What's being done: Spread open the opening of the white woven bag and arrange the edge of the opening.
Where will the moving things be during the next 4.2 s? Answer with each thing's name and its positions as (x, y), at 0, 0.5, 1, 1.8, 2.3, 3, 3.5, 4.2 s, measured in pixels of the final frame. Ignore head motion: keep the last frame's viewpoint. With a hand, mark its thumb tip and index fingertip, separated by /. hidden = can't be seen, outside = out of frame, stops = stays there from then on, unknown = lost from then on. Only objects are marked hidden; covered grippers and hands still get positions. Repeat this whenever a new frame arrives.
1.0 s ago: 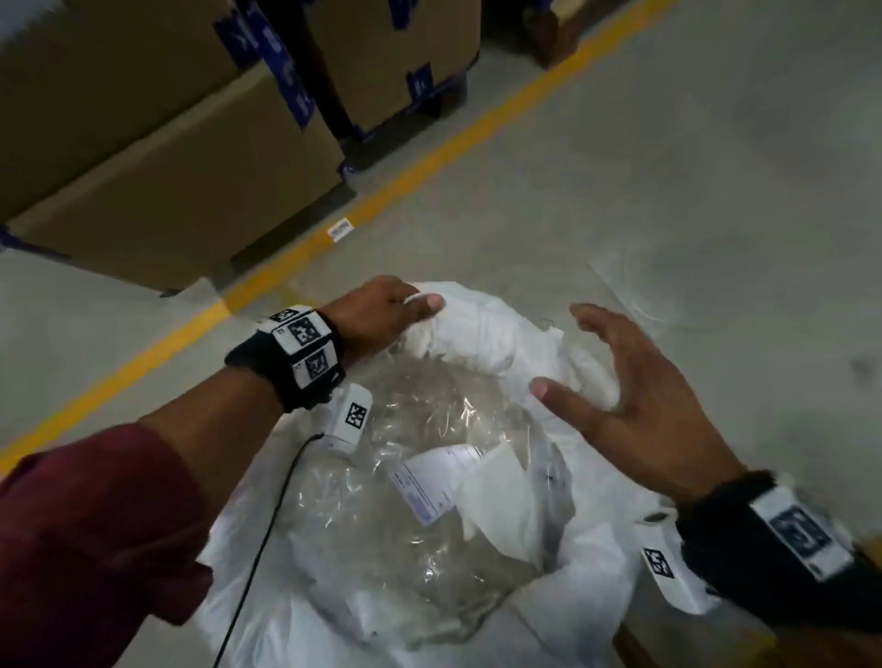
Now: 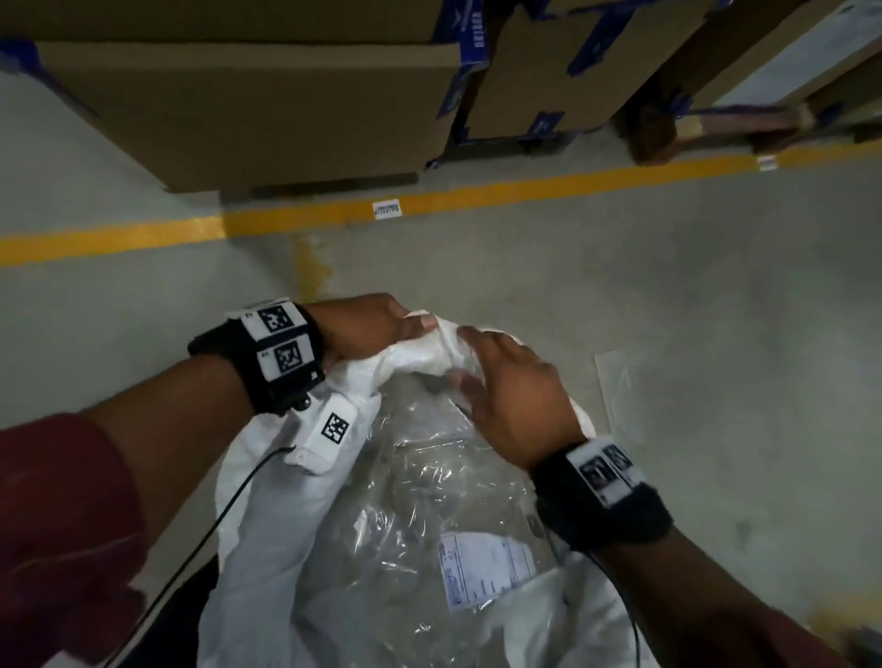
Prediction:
white woven bag of plastic scraps: (434, 537) (426, 531) (425, 535) (431, 656) (440, 616) (436, 578) (429, 614) (420, 562)
left hand: (439, 321)/(403, 360) (363, 432)/(344, 405) (280, 368)/(297, 384) outside/(259, 625) outside outside outside (593, 576)/(595, 556)
right hand: (452, 375)/(462, 334) (457, 337)/(467, 342) (345, 365)/(365, 368) outside outside outside outside (626, 590)/(609, 577)

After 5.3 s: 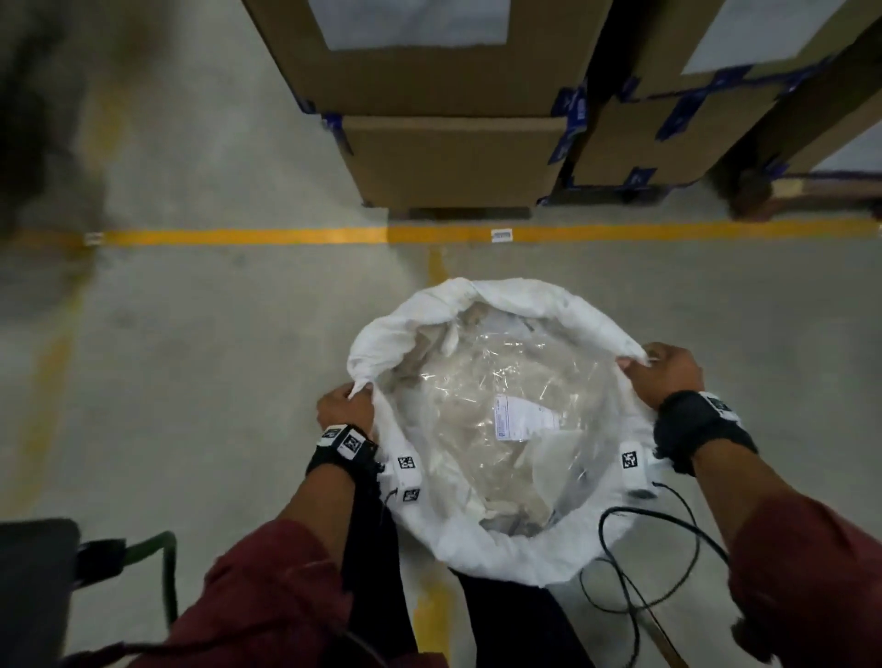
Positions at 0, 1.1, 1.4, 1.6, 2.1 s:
white woven bag of plastic scraps: (503, 427) (442, 227) (477, 224) (479, 210) (466, 209)
left hand: (370, 388)/(367, 395) (325, 207)/(320, 217) (341, 178)/(335, 193) (343, 156)/(337, 171) (352, 191)/(297, 178)
right hand: (620, 360)/(637, 355) (576, 161)/(585, 164) (605, 162)/(611, 162) (603, 169)/(610, 168) (575, 169)/(601, 166)

